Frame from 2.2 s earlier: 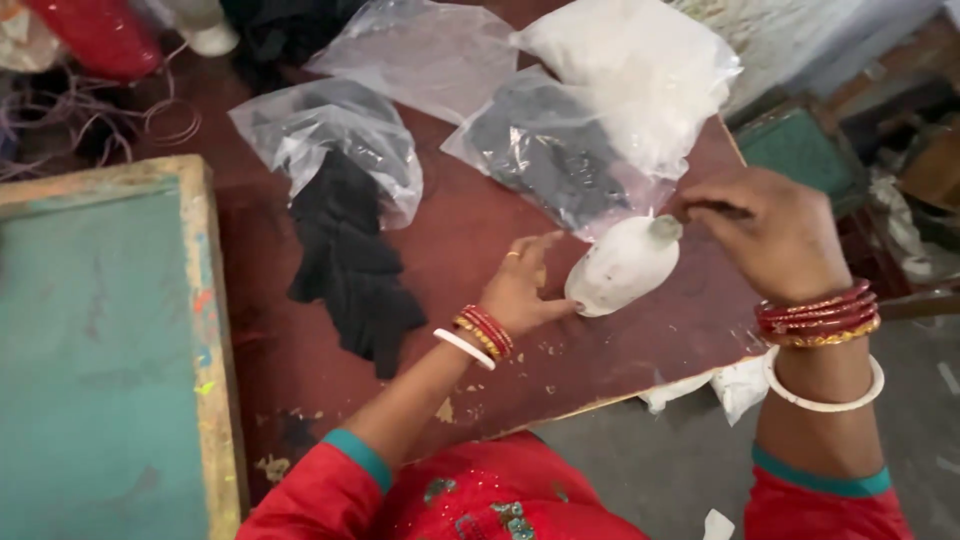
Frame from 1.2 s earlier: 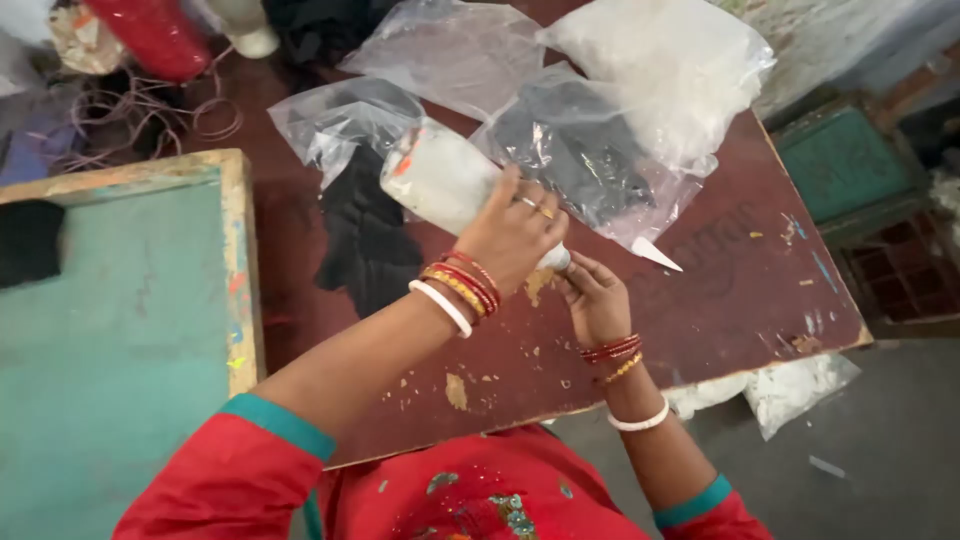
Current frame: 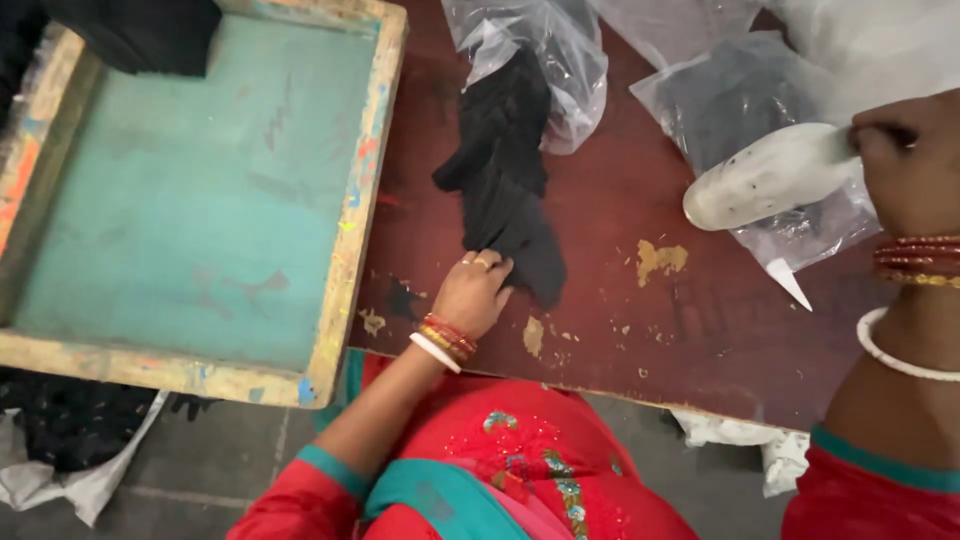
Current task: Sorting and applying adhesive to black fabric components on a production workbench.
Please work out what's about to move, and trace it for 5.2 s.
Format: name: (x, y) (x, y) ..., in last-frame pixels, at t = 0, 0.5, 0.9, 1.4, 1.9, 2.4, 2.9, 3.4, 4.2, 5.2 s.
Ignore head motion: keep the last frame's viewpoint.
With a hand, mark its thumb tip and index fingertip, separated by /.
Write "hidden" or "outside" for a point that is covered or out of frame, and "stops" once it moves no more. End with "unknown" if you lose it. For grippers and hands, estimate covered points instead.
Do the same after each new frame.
left hand: (505, 288)/(503, 258) (497, 317)/(495, 286) (495, 314)/(492, 288) (480, 315)/(462, 269) (511, 311)/(506, 285) (496, 313)/(481, 272) (511, 306)/(500, 286) (523, 263)/(509, 224) (515, 297)/(516, 272) (526, 302)/(515, 280)
right hand: (868, 147)/(862, 132) (545, 309)/(534, 298) (529, 311)/(520, 298) (568, 292)/(563, 279) (543, 311)/(535, 300) (556, 295)/(548, 280) (565, 307)/(558, 294) (588, 285)/(587, 270) (567, 307)/(562, 294) (560, 306)/(554, 294)

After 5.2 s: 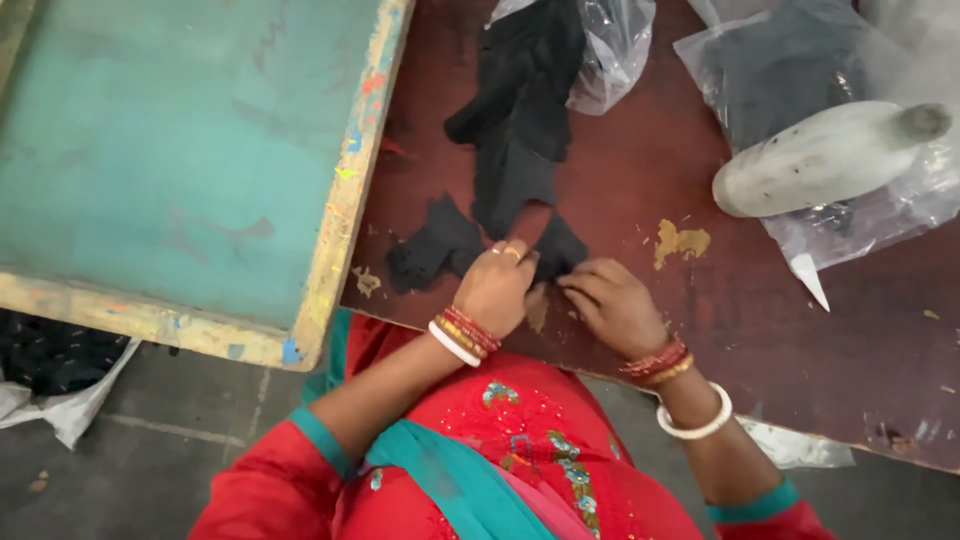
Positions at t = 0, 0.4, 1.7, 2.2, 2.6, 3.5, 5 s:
stack of black fabric pieces: (434, 245) (434, 233) (437, 243) (437, 243) (431, 233) (441, 245) (473, 257)
left hand: (536, 285)/(527, 261) (493, 281)/(467, 240) (548, 267)/(545, 246) (547, 270)/(549, 245) (502, 283)/(489, 244) (557, 286)/(548, 267) (484, 257)/(461, 233)
right hand: (572, 292)/(567, 278) (591, 282)/(586, 268) (608, 272)/(604, 256) (576, 276)/(570, 262) (616, 284)/(616, 270) (586, 292)/(581, 279) (614, 273)/(616, 260)

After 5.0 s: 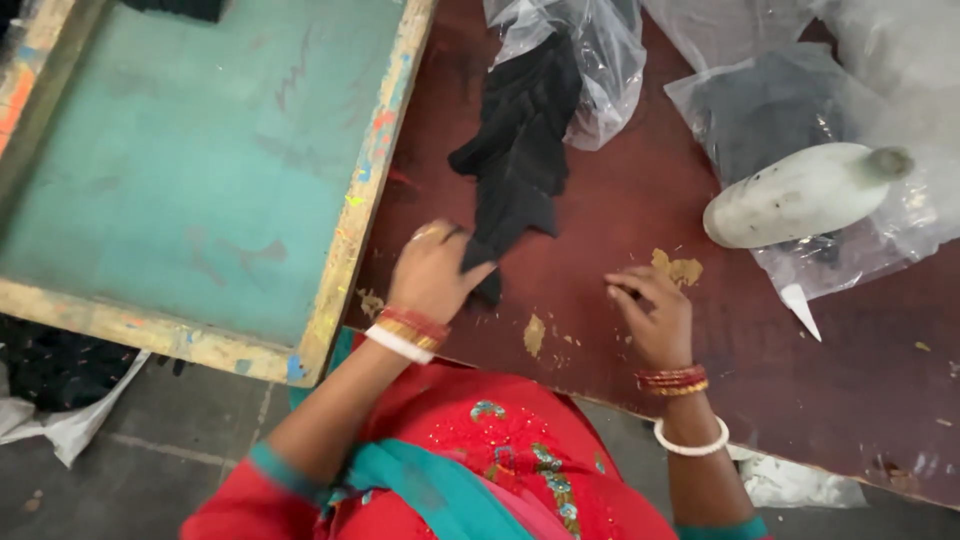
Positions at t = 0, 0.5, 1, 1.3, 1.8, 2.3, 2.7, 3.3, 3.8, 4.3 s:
stack of black fabric pieces: (477, 270) (433, 260) (433, 260) (467, 259) (438, 261) (438, 261) (470, 255) (440, 257) (482, 261) (437, 257)
left hand: (488, 269)/(466, 246) (542, 285)/(543, 268) (551, 293)/(544, 269) (479, 300)/(466, 266) (545, 264)/(541, 245) (552, 278)/(549, 255) (494, 291)/(480, 251) (548, 284)/(542, 265) (505, 301)/(488, 278) (560, 253)/(555, 245)
right hand: (614, 288)/(616, 275) (577, 277)/(574, 266) (588, 302)/(584, 290) (645, 285)/(645, 272) (597, 274)/(596, 260) (572, 274)/(568, 262) (617, 301)/(618, 288) (572, 265)/(568, 256) (642, 292)/(643, 278) (585, 238)/(583, 229)

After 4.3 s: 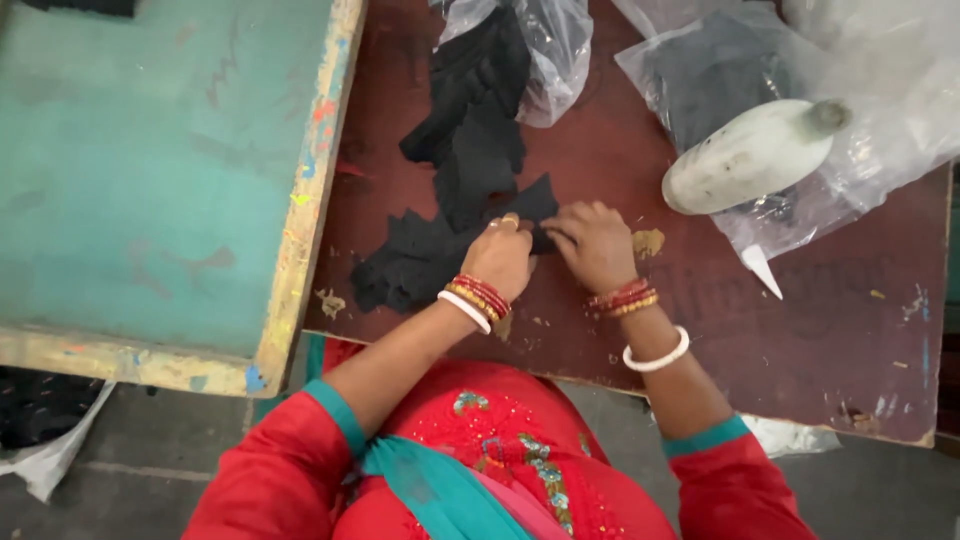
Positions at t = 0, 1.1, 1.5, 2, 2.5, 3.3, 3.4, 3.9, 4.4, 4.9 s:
stack of black fabric pieces: (408, 262) (408, 262) (408, 262) (443, 264) (488, 289) (474, 285) (478, 278) (506, 263) (502, 247) (490, 272)
left hand: (529, 251)/(524, 243) (505, 221)/(502, 226) (540, 250)/(539, 239) (429, 250)/(377, 226) (458, 307)/(436, 248) (460, 273)/(426, 269) (468, 287)/(439, 275) (484, 326)/(471, 263) (469, 306)/(459, 247) (469, 313)/(456, 236)
right hand: (552, 235)/(549, 226) (550, 237)/(545, 230) (577, 253)/(596, 195) (515, 328)/(519, 273) (528, 322)/(525, 286) (487, 313)/(480, 234) (488, 307)/(484, 228) (513, 294)/(508, 214) (514, 270)/(512, 200) (487, 301)/(496, 228)

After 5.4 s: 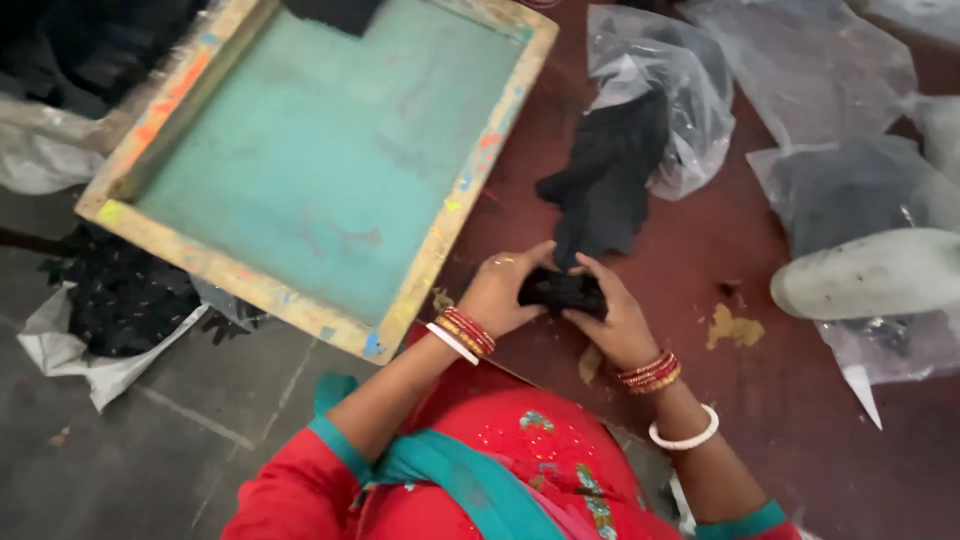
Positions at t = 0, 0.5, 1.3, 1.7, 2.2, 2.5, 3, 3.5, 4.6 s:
stack of black fabric pieces: (562, 291) (568, 297) (565, 291) (563, 281) (548, 305) (550, 304) (543, 295) (467, 131) outside
left hand: (539, 310)/(551, 241) (551, 318)/(566, 252) (546, 320)/(554, 271) (550, 314)/(543, 267) (530, 331)/(511, 269) (532, 321)/(527, 273) (526, 313)/(517, 279) (450, 163)/(446, 98) (367, 11)/outside
right hand: (568, 315)/(586, 253) (556, 318)/(592, 256) (566, 322)/(587, 268) (571, 319)/(589, 262) (558, 330)/(557, 304) (559, 323)/(561, 292) (550, 314)/(552, 284) (481, 159)/(481, 127) (390, 18)/outside

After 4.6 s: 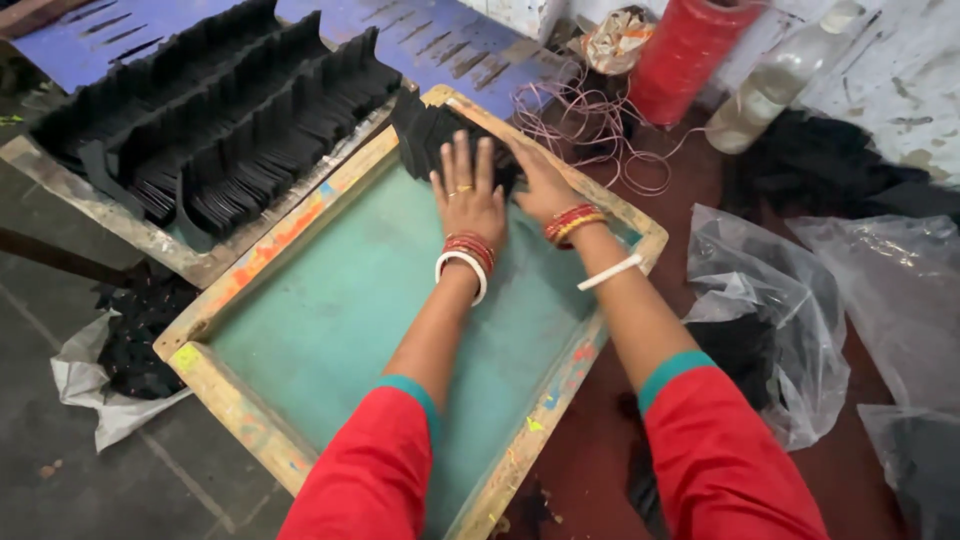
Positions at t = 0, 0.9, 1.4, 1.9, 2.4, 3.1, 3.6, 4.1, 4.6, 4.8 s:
stack of black fabric pieces: (483, 162) (490, 190) (490, 190) (490, 190) (490, 190) hidden hidden hidden hidden hidden
bunch of black fabric cutouts: (686, 504) (686, 504) (696, 485) (697, 485) outside outside outside outside outside outside
black fabric piece: hidden hidden hidden hidden hidden (539, 505) (562, 499) (587, 493) (587, 493) (596, 498)
left hand: (498, 189)/(479, 138) (685, 495)/(656, 464) (683, 521)/(666, 441) (654, 484)/(671, 430) outside outside outside/(601, 530) outside/(613, 539) outside outside/(590, 504)
right hand: (514, 194)/(511, 131) outside outside (739, 472)/(746, 445) outside outside outside outside outside outside

